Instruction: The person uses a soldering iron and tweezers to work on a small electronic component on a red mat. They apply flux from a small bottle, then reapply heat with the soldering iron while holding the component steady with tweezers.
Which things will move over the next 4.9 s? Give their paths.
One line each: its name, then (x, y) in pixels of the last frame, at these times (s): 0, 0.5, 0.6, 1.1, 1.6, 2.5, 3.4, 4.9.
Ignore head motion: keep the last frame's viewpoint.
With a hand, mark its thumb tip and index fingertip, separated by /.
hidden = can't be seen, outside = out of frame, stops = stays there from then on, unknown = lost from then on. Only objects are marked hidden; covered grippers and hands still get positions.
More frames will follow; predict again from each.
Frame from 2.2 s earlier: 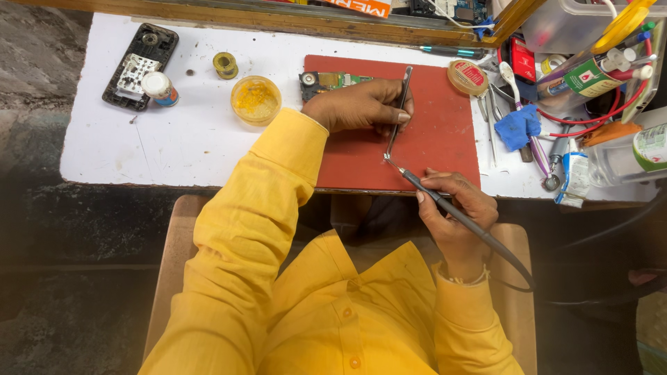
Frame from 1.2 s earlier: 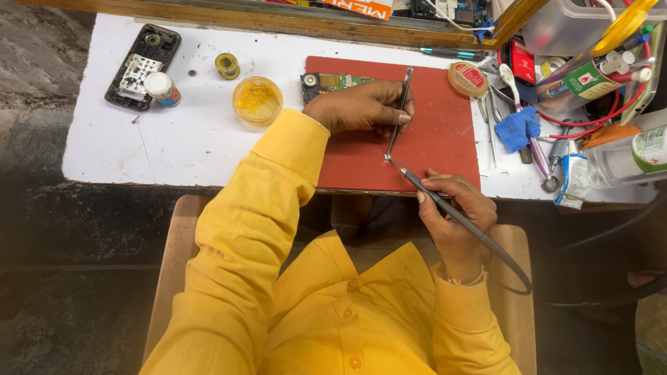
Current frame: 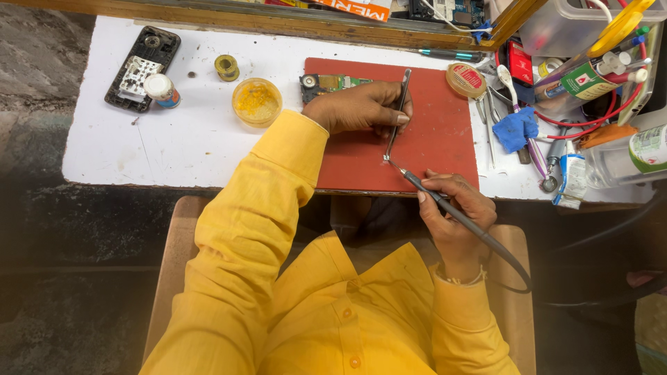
metal tweezers: (398, 112) (399, 112) (398, 113) (399, 113) (398, 114) (398, 113) (398, 112) (383, 89)
left hand: (404, 120)/(408, 116) (405, 120)/(408, 117) (404, 120)/(407, 117) (404, 120)/(408, 116) (405, 120)/(407, 117) (405, 119)/(408, 116) (405, 119)/(408, 116) (394, 92)/(392, 86)
right hand: (421, 189)/(426, 182) (420, 191)/(424, 183) (417, 190)/(420, 183) (427, 189)/(431, 181) (425, 187)/(430, 179) (422, 185)/(426, 177) (421, 185)/(423, 178) (436, 184)/(441, 176)

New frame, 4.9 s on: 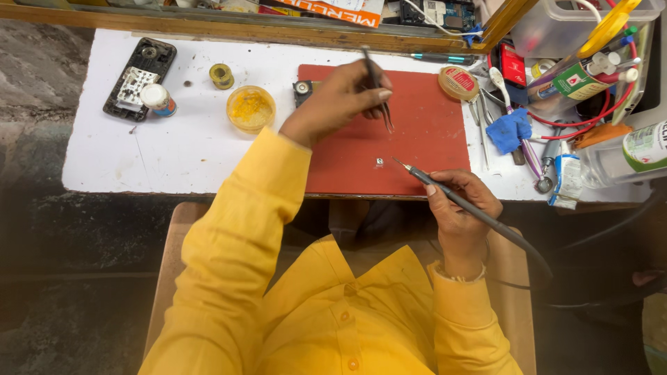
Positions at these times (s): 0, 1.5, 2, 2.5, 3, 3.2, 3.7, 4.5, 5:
soldering iron: (449, 194) (439, 194) (444, 195) (491, 184) (447, 114) (439, 114) (435, 117) stops
metal tweezers: (378, 91) (344, 162) (344, 162) (328, 138) (337, 137) (339, 138) (333, 142) stops
small paste bottle with blue and orange label: (163, 105) (163, 105) (163, 105) (163, 105) (163, 105) (163, 105) (163, 105) (154, 103) (354, 252)
white bottle cap: (153, 96) (153, 96) (153, 96) (153, 96) (153, 96) (153, 96) (153, 96) (152, 95) (366, 251)
left hand: (389, 93)/(387, 87) (362, 159)/(353, 161) (362, 158)/(352, 161) (345, 136)/(330, 133) (344, 143)/(323, 137) (338, 144)/(318, 135) (334, 150)/(309, 121) (177, 100)/(140, 83) (361, 265)/(359, 237)
right hand: (432, 183)/(437, 175) (417, 182)/(420, 174) (423, 182)/(426, 174) (487, 175)/(493, 170) (477, 119)/(442, 110) (491, 112)/(430, 109) (472, 126)/(429, 142) (543, 228)/(534, 224) (361, 261)/(371, 231)

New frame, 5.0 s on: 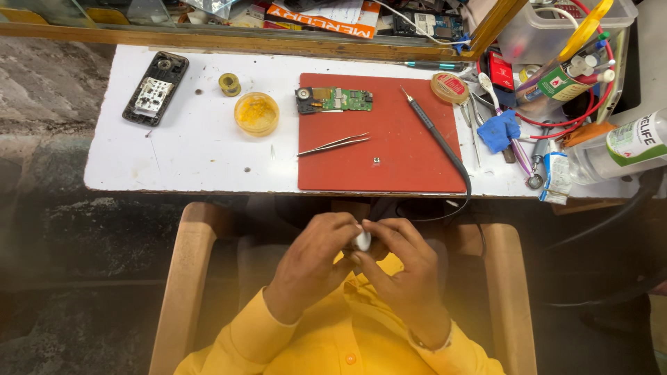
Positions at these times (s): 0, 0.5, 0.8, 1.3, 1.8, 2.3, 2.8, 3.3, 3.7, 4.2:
small paste bottle with blue and orange label: (353, 240) (359, 241) (344, 239) (345, 250) (364, 235) (289, 183) (218, 173) (241, 174) (277, 193) (307, 203)
white bottle cap: (364, 239) (372, 236) (360, 241) (360, 256) (382, 247) (513, 171) (501, 171) stops
thin metal blade: (272, 150) (272, 150) (272, 150) (272, 150) (272, 150) (272, 150) (272, 150) (298, 172) (323, 193) (324, 197)
left hand: (361, 257)/(358, 229) (370, 254)/(365, 223) (341, 232)/(346, 228) (345, 215)/(344, 255) (365, 235)/(369, 242) (263, 176)/(291, 179) (191, 170)/(219, 164) (215, 168)/(243, 165) (254, 171)/(285, 190) (295, 181)/(302, 209)
right hand: (361, 254)/(369, 224) (370, 241)/(363, 229) (354, 256)/(358, 229) (355, 273)/(345, 260) (377, 260)/(380, 237) (503, 180)/(517, 160) (303, 212)/(319, 171) (271, 194)/(272, 184) (335, 196)/(339, 189) (331, 201)/(330, 196)

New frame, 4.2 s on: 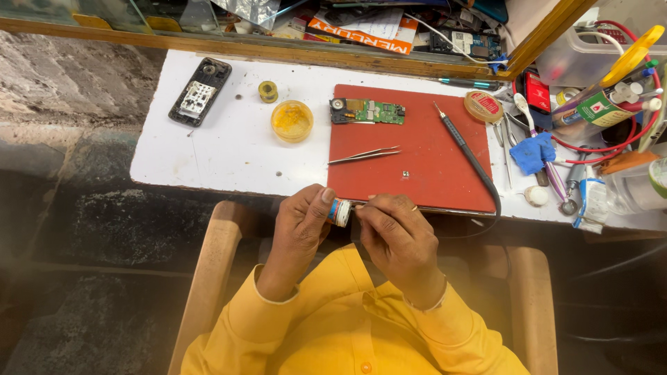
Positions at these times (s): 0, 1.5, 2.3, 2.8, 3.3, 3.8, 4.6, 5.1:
small paste bottle with blue and orange label: (338, 211) (345, 213) (336, 204) (359, 216) (378, 190) stops
thin metal blade: (354, 207) (363, 218) (380, 207) (416, 179) (411, 175) stops
left hand: (327, 189)/(331, 217) (326, 182)/(345, 217) (320, 180)/(340, 203) (366, 190)/(361, 196) (389, 184)/(396, 177) (389, 188)/(395, 179) (389, 188)/(401, 175) (389, 188)/(400, 175)
right hand: (362, 212)/(362, 206) (371, 221)/(373, 214) (400, 212)/(395, 208) (424, 186)/(426, 179) (416, 177)/(419, 172) (416, 179)/(419, 173) stops

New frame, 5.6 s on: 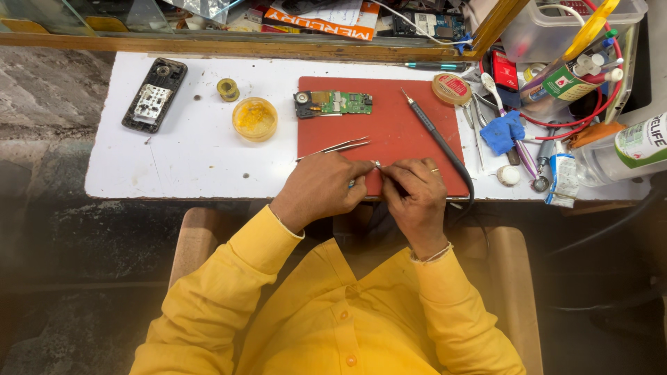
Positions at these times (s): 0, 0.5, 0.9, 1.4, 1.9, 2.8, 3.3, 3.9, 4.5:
small paste bottle with blue and orange label: (352, 183) (352, 184) (352, 184) (351, 183) (350, 184) (335, 187) (346, 193) (350, 192) (351, 175)
thin metal blade: (381, 169) (381, 168) (381, 167) (379, 167) (387, 172) (347, 190) (369, 181) (389, 173) (384, 166)
left hand: (360, 181)/(371, 166) (360, 182)/(370, 167) (359, 182)/(369, 167) (359, 182)/(369, 167) (359, 180)/(369, 168) (326, 152)/(335, 180) (340, 159)/(338, 166) (353, 168)/(352, 170) (365, 171)/(370, 167)
right hand: (387, 174)/(387, 166) (390, 174)/(390, 167) (388, 171)/(389, 164) (384, 172)/(385, 165) (395, 174)/(395, 168) (357, 195)/(356, 190) (356, 209)/(357, 199) (400, 178)/(399, 174) (391, 169)/(392, 165)

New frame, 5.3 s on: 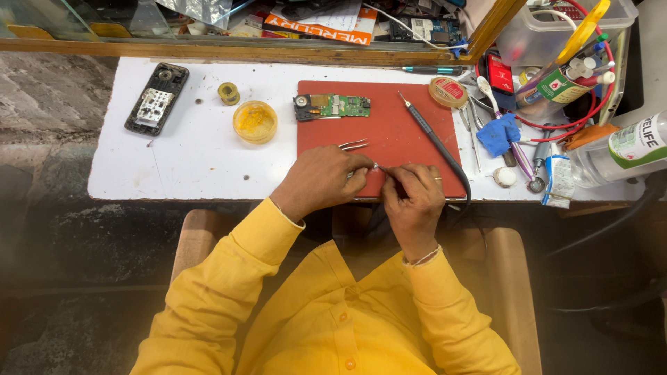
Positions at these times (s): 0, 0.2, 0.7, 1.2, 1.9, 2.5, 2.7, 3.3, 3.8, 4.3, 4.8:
small paste bottle with blue and orange label: (350, 175) (350, 174) (350, 175) (350, 175) (350, 175) (349, 175) (349, 175) (348, 175) (348, 176) (345, 179) (206, 147)
thin metal blade: (381, 169) (380, 169) (380, 166) (380, 168) (380, 167) (379, 165) (377, 164) (379, 160) (379, 162) (395, 157) (276, 177)
left hand: (363, 171)/(369, 167) (363, 173)/(368, 168) (361, 175)/(368, 169) (360, 175)/(366, 168) (359, 175)/(365, 170) (357, 174)/(364, 171) (357, 174)/(364, 169) (356, 173)/(362, 170) (355, 175)/(361, 172) (349, 162)/(355, 165) (202, 148)/(201, 135)
right hand: (390, 174)/(391, 168) (388, 174)/(389, 169) (385, 171)/(387, 165) (386, 172)/(386, 167) (387, 172)/(387, 165) (387, 172)/(386, 166) (387, 171)/(385, 165) (388, 160)/(386, 157) (390, 164)/(387, 162) (400, 161)/(401, 158) (287, 183)/(284, 175)

